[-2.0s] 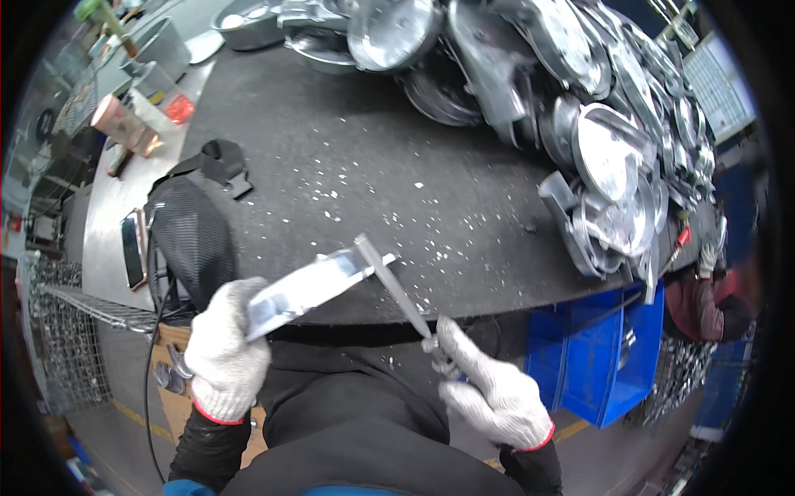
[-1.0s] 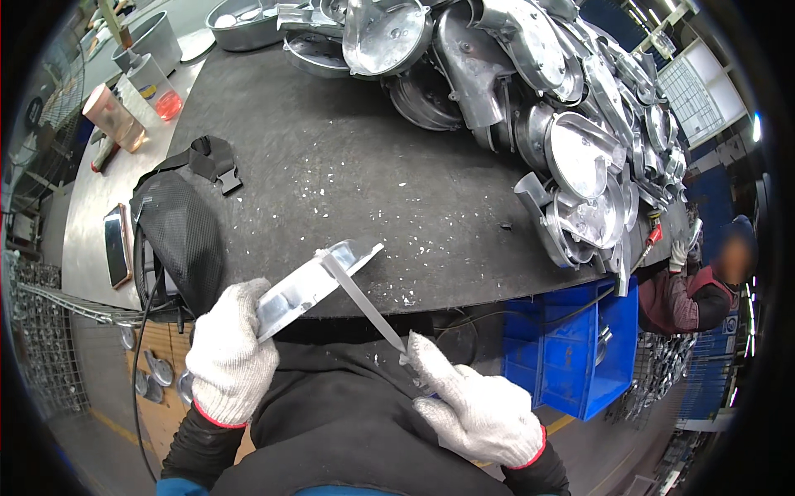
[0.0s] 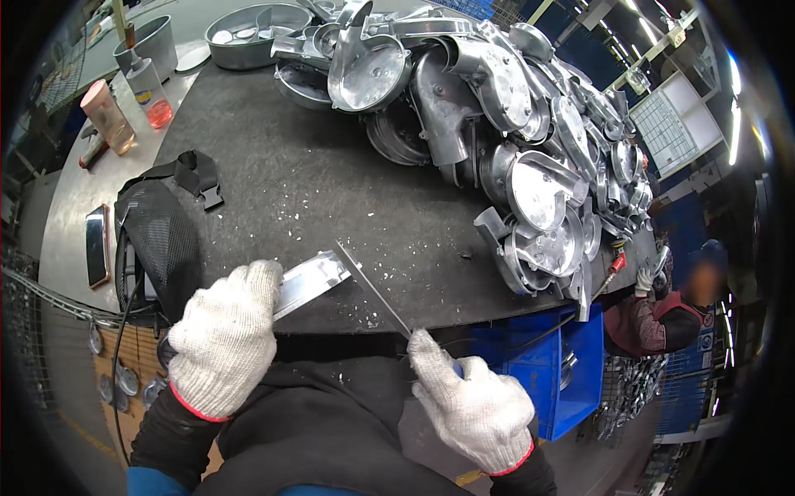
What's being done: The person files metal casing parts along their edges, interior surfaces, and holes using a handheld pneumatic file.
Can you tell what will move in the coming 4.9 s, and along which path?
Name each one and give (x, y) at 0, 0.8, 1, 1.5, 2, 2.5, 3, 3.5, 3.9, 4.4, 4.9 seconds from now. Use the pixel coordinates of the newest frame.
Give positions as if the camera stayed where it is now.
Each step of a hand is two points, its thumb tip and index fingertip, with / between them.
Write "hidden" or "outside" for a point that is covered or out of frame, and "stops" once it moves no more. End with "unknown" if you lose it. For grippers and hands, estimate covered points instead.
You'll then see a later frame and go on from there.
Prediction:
pneumatic file with blue handle: (420, 348) (373, 402) (388, 367) (466, 326) (379, 346) (382, 358) (375, 368) (387, 370) (435, 342) (374, 357) (358, 384)
round metal casing with spout: (304, 283) (310, 282) (318, 280) (399, 279) (274, 287) (265, 290) (292, 288) (305, 283) (318, 276) (324, 269) (322, 279)
left hand: (255, 304)/(270, 279) (248, 308)/(270, 276) (268, 295)/(282, 266) (343, 282)/(355, 254) (197, 327)/(217, 297) (188, 330)/(206, 301) (209, 322)/(229, 287) (223, 325)/(247, 287) (252, 315)/(264, 282) (263, 310)/(272, 275) (249, 317)/(267, 280)
right hand: (426, 394)/(414, 343) (394, 430)/(375, 365) (400, 427)/(392, 330) (452, 366)/(474, 309) (389, 379)/(390, 322) (396, 387)/(384, 334) (387, 397)/(379, 340) (401, 393)/(385, 342) (422, 374)/(440, 313) (383, 395)/(378, 342) (375, 408)/(355, 355)

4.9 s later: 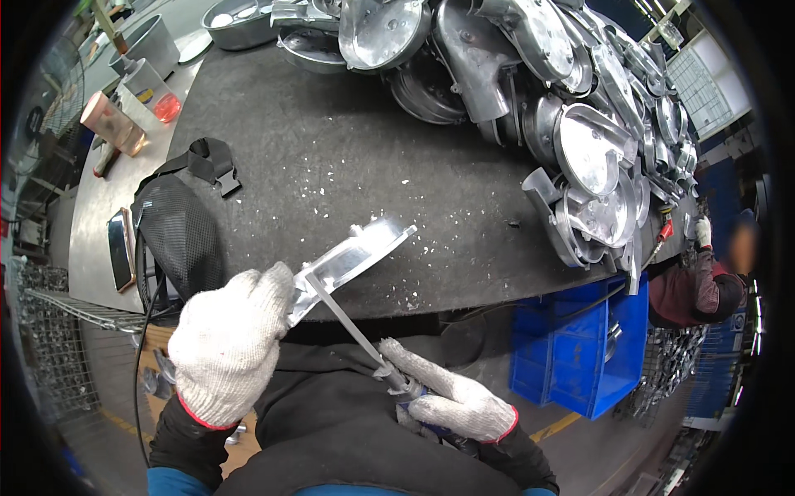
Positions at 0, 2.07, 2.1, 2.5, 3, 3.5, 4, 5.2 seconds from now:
pneumatic file with blue handle: (393, 376) (368, 413) (369, 413) (374, 414) (378, 413) (383, 392) (393, 365) (433, 243)
left hand: (267, 313)/(282, 273) (254, 336)/(267, 289) (255, 336)/(268, 289) (262, 333)/(272, 290) (265, 327)/(272, 296) (263, 329)/(277, 290) (261, 318)/(277, 295) (420, 85)/(404, 54)
right hand: (410, 404)/(391, 342) (393, 444)/(357, 380) (393, 442)/(358, 377) (394, 444)/(361, 381) (401, 442)/(366, 381) (399, 428)/(368, 369) (406, 410)/(401, 349) (415, 277)/(448, 219)

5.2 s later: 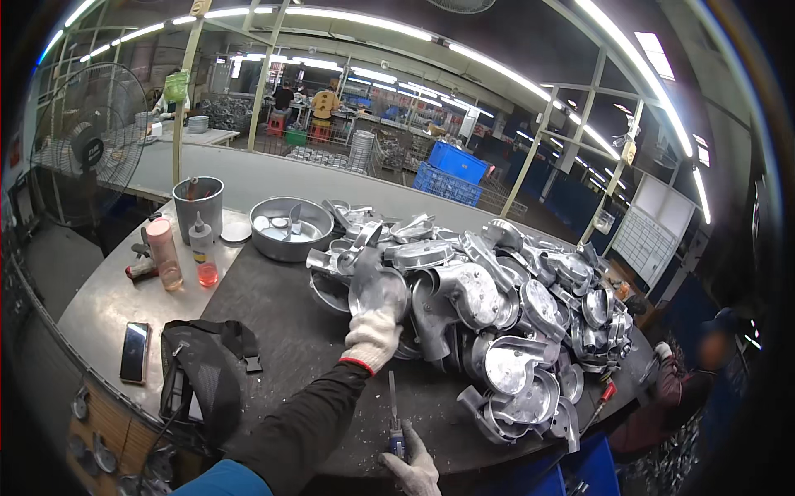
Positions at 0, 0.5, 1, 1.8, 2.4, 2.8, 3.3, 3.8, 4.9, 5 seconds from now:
pneumatic file with blue handle: (396, 436) (415, 437) (421, 487) outside outside outside outside outside (371, 470) (370, 471)
round metal casing with spout: (378, 290) (323, 430) (301, 447) (312, 444) (312, 441) (305, 433) (314, 440) (312, 439) (295, 425) (295, 425)
left hand: (398, 334)/(392, 311) (316, 472)/(313, 453) (299, 481)/(292, 470) (293, 486)/(277, 457) (273, 472)/(277, 449) (274, 452)/(282, 413) (284, 482)/(282, 455) (282, 480)/(279, 454) (297, 477)/(281, 424) (296, 476)/(282, 422)
right hand: (382, 456)/(408, 422) (402, 456)/(425, 423) outside/(430, 470) outside outside outside/(389, 491) outside/(391, 494) outside/(394, 484) (369, 485)/(376, 459) (369, 484)/(376, 458)

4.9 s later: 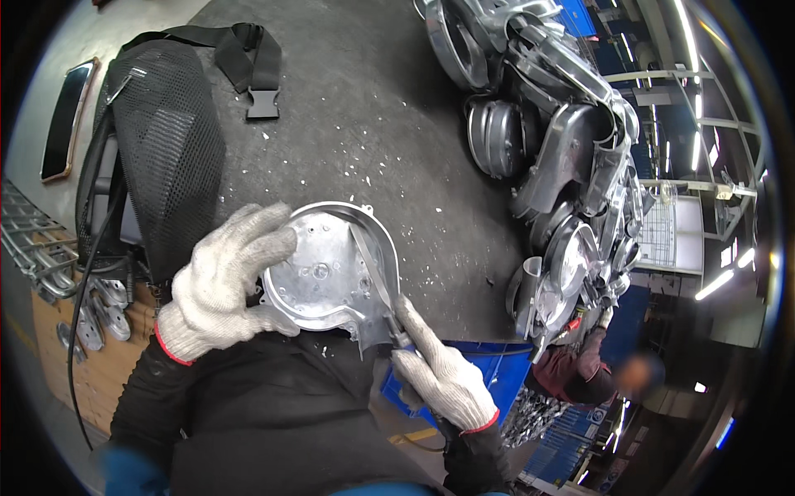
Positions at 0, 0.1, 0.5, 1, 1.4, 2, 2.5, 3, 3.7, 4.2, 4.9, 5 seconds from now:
pneumatic file with blue handle: (397, 329) (396, 330) (381, 321) (388, 323) (373, 334) (385, 345) (396, 347) (390, 355) (395, 371) (389, 372) (411, 390) (407, 394)
round metal casing with spout: (330, 268) (332, 269) (343, 264) (347, 262) (351, 260) (350, 259) (355, 261) (354, 261) (354, 271) (353, 272) (350, 274) (360, 282)
left hand: (297, 338)/(288, 238) (297, 338)/(291, 234) (305, 312)/(300, 209) (304, 302)/(294, 211) (287, 276)/(286, 216) (284, 251)/(296, 219) (288, 253)/(299, 222) (284, 259)/(294, 233) (282, 277)/(289, 260) (283, 283)/(286, 269) (401, 287)/(407, 281) (400, 264)/(412, 258)
right hand: (395, 360)/(404, 308) (395, 358)/(404, 305) (387, 358)/(392, 301) (386, 356)/(392, 299) (381, 364)/(380, 301) (395, 377)/(387, 318) (402, 372)/(390, 316) (394, 379)/(398, 325) (393, 396)/(399, 344) (390, 395)/(399, 345) (401, 430)/(425, 373) (396, 433)/(418, 377)

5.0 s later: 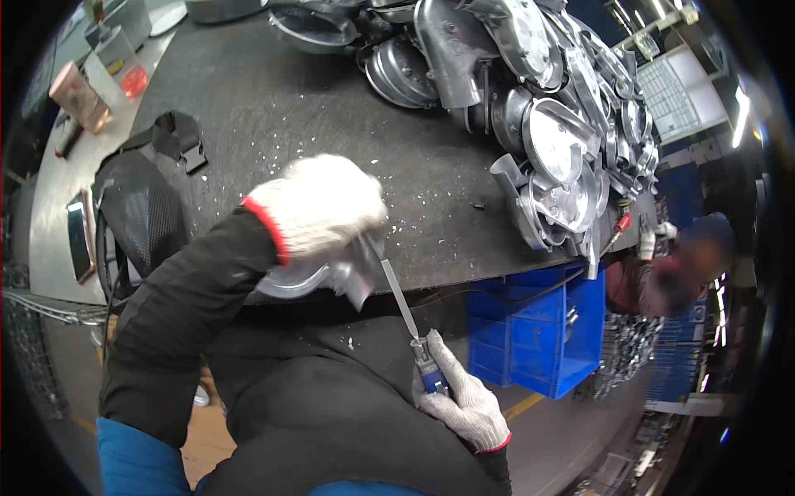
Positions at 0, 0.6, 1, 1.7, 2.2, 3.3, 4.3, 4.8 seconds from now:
pneumatic file with blue handle: (422, 355) (347, 319) (321, 303) (334, 292) (329, 306) (338, 313) (334, 322) (357, 288)
round metal casing with spout: (317, 254) (266, 211) (258, 222) (263, 222) (261, 225) (262, 217) (257, 212) (275, 221)
left hand: (347, 223)/(358, 214) (234, 227)/(222, 196) (220, 234)/(212, 203) (226, 237)/(216, 206) (227, 238)/(209, 207) (226, 232)/(213, 202) (220, 228)/(212, 196) (232, 235)/(232, 200)
right hand: (418, 400)/(435, 335) (350, 351)/(348, 288) (344, 305)/(311, 274) (349, 335)/(336, 271) (334, 346)/(329, 271) (346, 344)/(338, 275) (349, 346)/(332, 302) (378, 329)/(350, 279)

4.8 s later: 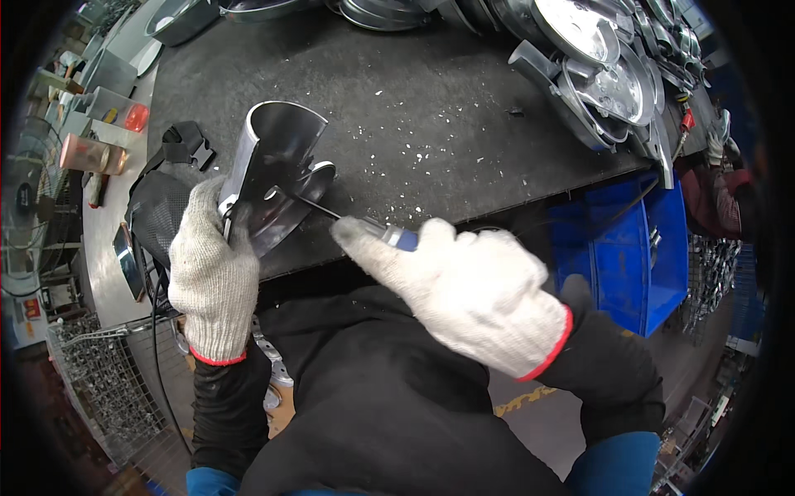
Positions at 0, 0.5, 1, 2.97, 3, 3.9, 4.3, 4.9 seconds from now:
pneumatic file with blue handle: (375, 231) (396, 284) (447, 284) (377, 233) (373, 218) (372, 229) stops
round metal casing with spout: (276, 182) (295, 152) (262, 178) (260, 160) (254, 159) (252, 165) (252, 165) (246, 174)
left hand: (238, 209)/(223, 176) (273, 197)/(215, 138) (190, 174)/(180, 129) (198, 147)/(210, 95) (193, 144)/(205, 93) (189, 166)/(191, 106) (184, 162)/(187, 105) (184, 176)/(180, 129)
right hand: (412, 275)/(363, 222) (416, 307)/(397, 258) (438, 328)/(456, 256) (387, 266)/(370, 184) (395, 262)/(366, 185) (388, 277)/(384, 187) (390, 282)/(381, 189) (391, 273)/(373, 179)

